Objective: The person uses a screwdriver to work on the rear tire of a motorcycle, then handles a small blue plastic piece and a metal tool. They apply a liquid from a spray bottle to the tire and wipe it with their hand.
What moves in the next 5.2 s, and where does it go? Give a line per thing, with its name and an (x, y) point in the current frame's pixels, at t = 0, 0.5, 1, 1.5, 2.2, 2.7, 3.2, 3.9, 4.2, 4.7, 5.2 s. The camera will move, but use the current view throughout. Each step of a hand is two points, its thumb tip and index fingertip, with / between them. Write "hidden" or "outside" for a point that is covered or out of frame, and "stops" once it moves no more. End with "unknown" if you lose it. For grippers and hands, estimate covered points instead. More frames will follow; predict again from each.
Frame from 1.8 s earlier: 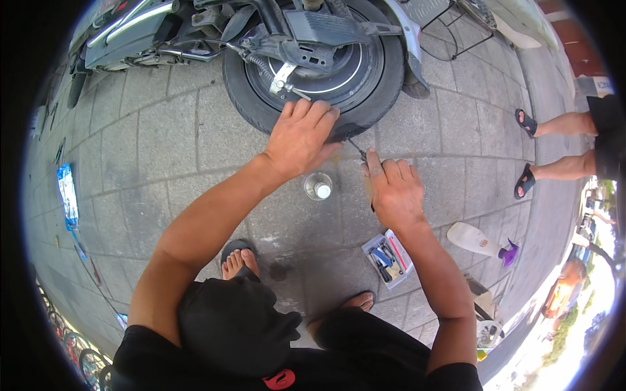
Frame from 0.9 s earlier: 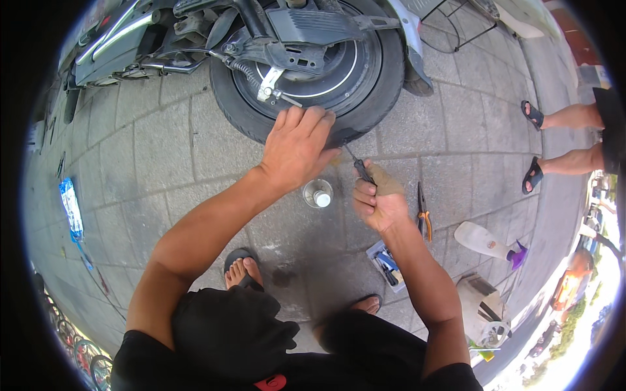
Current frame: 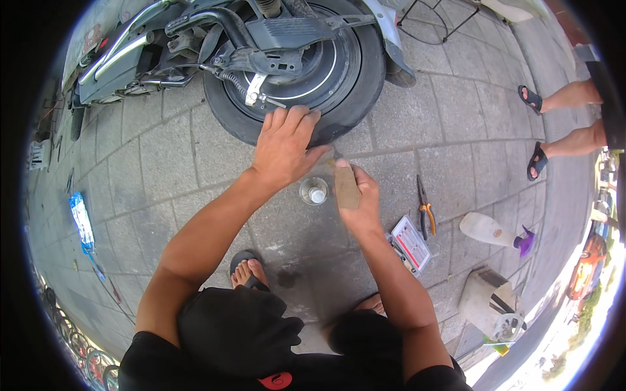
black-handled screwdriver-like tire reamer: (338, 156) (345, 162) (356, 159) (373, 175) stops
tire plug strip with blue backing: hidden hidden hidden hidden (379, 261) (380, 277) (418, 258) (483, 187) (545, 179) (537, 193) (516, 187)
blue spare tire plug strips: (390, 256) (390, 256) (390, 256) (390, 256) (378, 258) (368, 289) (393, 255) (393, 263) stops
left hand: (320, 150)/(317, 111) (321, 151)/(319, 113) (320, 146)/(318, 110) (309, 206)/(322, 185) (370, 274)/(369, 265) (363, 297)/(358, 294) (390, 266)/(382, 262) (486, 167)/(478, 157) (537, 195)/(550, 172) (514, 203)/(538, 191) (488, 153)/(508, 145)
right hand: (338, 160)/(336, 166) (351, 177)/(359, 162) (346, 170)/(357, 165) (406, 260)/(408, 257) (379, 277)/(374, 278) (383, 281)/(382, 277) (413, 273)/(410, 278) (484, 215)/(476, 199) (535, 203)/(530, 182) (526, 218)/(527, 206) (518, 217)/(514, 201)

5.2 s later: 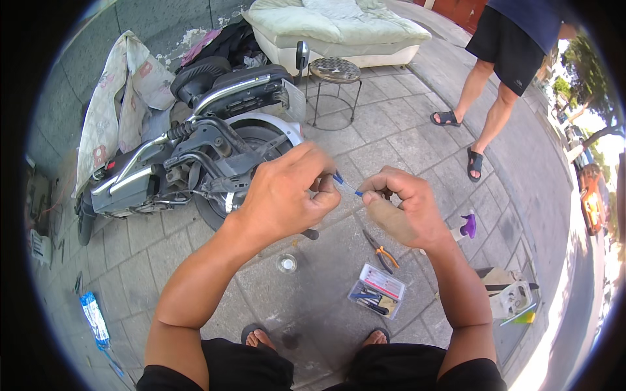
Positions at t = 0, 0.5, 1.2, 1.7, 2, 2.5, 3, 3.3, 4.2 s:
tire plug strip with blue backing: (350, 188) (375, 180) (367, 185) (371, 188) (365, 187) (362, 192) (364, 188) (390, 176) (375, 180)
left hand: (323, 183)/(324, 174) (345, 202)/(343, 192) (359, 201)/(359, 193) (358, 199)/(351, 197) (357, 195)/(352, 195) (348, 203)/(348, 199) (338, 195)/(329, 194) (327, 219)/(318, 217) (357, 193)/(358, 196)
right hand: (367, 200)/(363, 195) (392, 189)/(387, 188) (370, 193)/(367, 194) (374, 188)/(375, 197) (370, 186)/(367, 193) (365, 192)/(364, 199) (373, 185)/(374, 195) (410, 167)/(407, 173) (387, 191)/(384, 166)

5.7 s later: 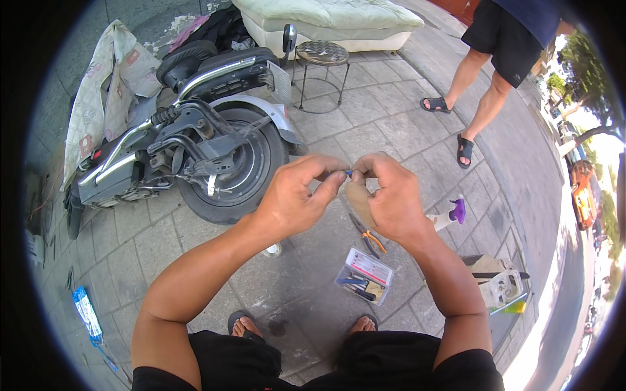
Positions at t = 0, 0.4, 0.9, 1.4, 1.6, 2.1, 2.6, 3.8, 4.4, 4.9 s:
tire plug strip with blue backing: (348, 173) (359, 165) (354, 166) (361, 174) (362, 169) (362, 167) (357, 170) (376, 164) (367, 166) (360, 163)
left hand: (339, 179)/(341, 170) (332, 180)/(334, 172) (336, 180)/(336, 175) (341, 178)/(339, 166) (339, 178)/(335, 168) (338, 174)/(331, 173) (332, 178)/(328, 174) (342, 175)/(339, 165) (345, 176)/(342, 169) (347, 178)/(340, 172)
right hand: (350, 182)/(359, 170) (382, 161)/(392, 155) (369, 183)/(365, 180) (356, 172)/(352, 174) (357, 167)/(353, 171) (350, 165)/(343, 167) (344, 170)/(336, 171) (366, 160)/(359, 158) (356, 167)/(350, 169) (359, 171)/(353, 153)

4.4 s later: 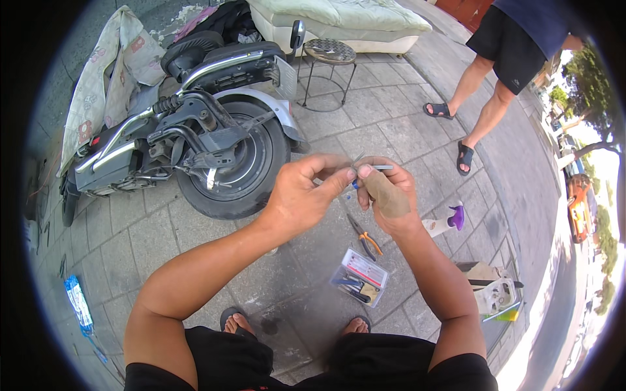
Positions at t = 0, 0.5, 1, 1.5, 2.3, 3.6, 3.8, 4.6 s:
tire plug strip with blue backing: (373, 168) (366, 165) (370, 167) (357, 180) (410, 254) (377, 176) (377, 172) (374, 168)
metal eyelet plug insertion tool: hidden hidden hidden hidden (363, 299) (349, 188) stops
left hand: (349, 176)/(347, 170) (352, 179)/(345, 172) (349, 179)/(342, 174) (353, 182)/(350, 179) (354, 294)/(356, 293) (344, 190)/(357, 191) (347, 192)/(357, 186) (350, 196)/(358, 186)
right hand: (361, 168)/(355, 170) (364, 172)/(359, 154) (366, 173)/(359, 153) (358, 181)/(354, 177) (415, 257)/(413, 255) (380, 180)/(376, 180) (377, 175)/(376, 176) (375, 172)/(374, 175)

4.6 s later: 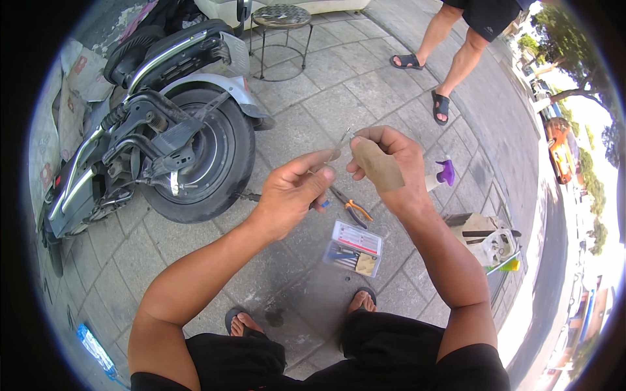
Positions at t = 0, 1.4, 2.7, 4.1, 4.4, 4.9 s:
tire plug strip with blue backing: (352, 136) (363, 157) (372, 140) (364, 138) (364, 142) (354, 127)
metal eyelet plug insertion tool: (331, 159) (327, 177) (340, 171) (331, 172) (332, 166) (345, 148)
left hand: (330, 172)/(336, 157) (335, 187)/(343, 166) (347, 184)/(352, 150) (344, 180)/(346, 150) (343, 180)/(341, 145) (340, 167)/(340, 146)
right hand: (355, 140)/(353, 143) (363, 156)/(364, 161) (374, 140)/(369, 144) (365, 149)/(363, 140) (361, 158)/(361, 133) (345, 147)/(324, 148)

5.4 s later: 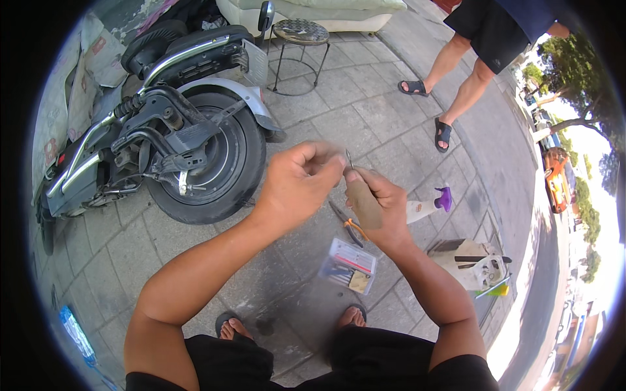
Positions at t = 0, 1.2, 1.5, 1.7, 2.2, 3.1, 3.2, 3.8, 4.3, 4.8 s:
tire plug strip with blue backing: (348, 156) (339, 147) (334, 150) (330, 153) (329, 148) (311, 150) (311, 153) (330, 149) (333, 166) (340, 170)
metal eyelet plug insertion tool: (352, 169) (327, 172) (325, 178) (326, 171) (322, 173) (317, 178) (319, 177) (328, 165) (336, 170) (345, 159)
left hand: (342, 161)/(341, 161) (321, 159)/(315, 167) (321, 162)/(317, 168) (315, 170)/(315, 171) (317, 165)/(316, 168) (307, 169)/(301, 177) (307, 172)/(300, 178) (306, 173)/(305, 163) (327, 181)/(328, 164) (324, 172)/(323, 162)
right hand: (350, 177)/(343, 177) (332, 193)/(333, 183) (326, 191)/(326, 191) (329, 184)/(329, 182) (328, 187)/(331, 186) (331, 205)/(328, 189) (332, 206)/(329, 190) (335, 187)/(334, 172) (334, 184)/(335, 172) (354, 164)/(345, 156)

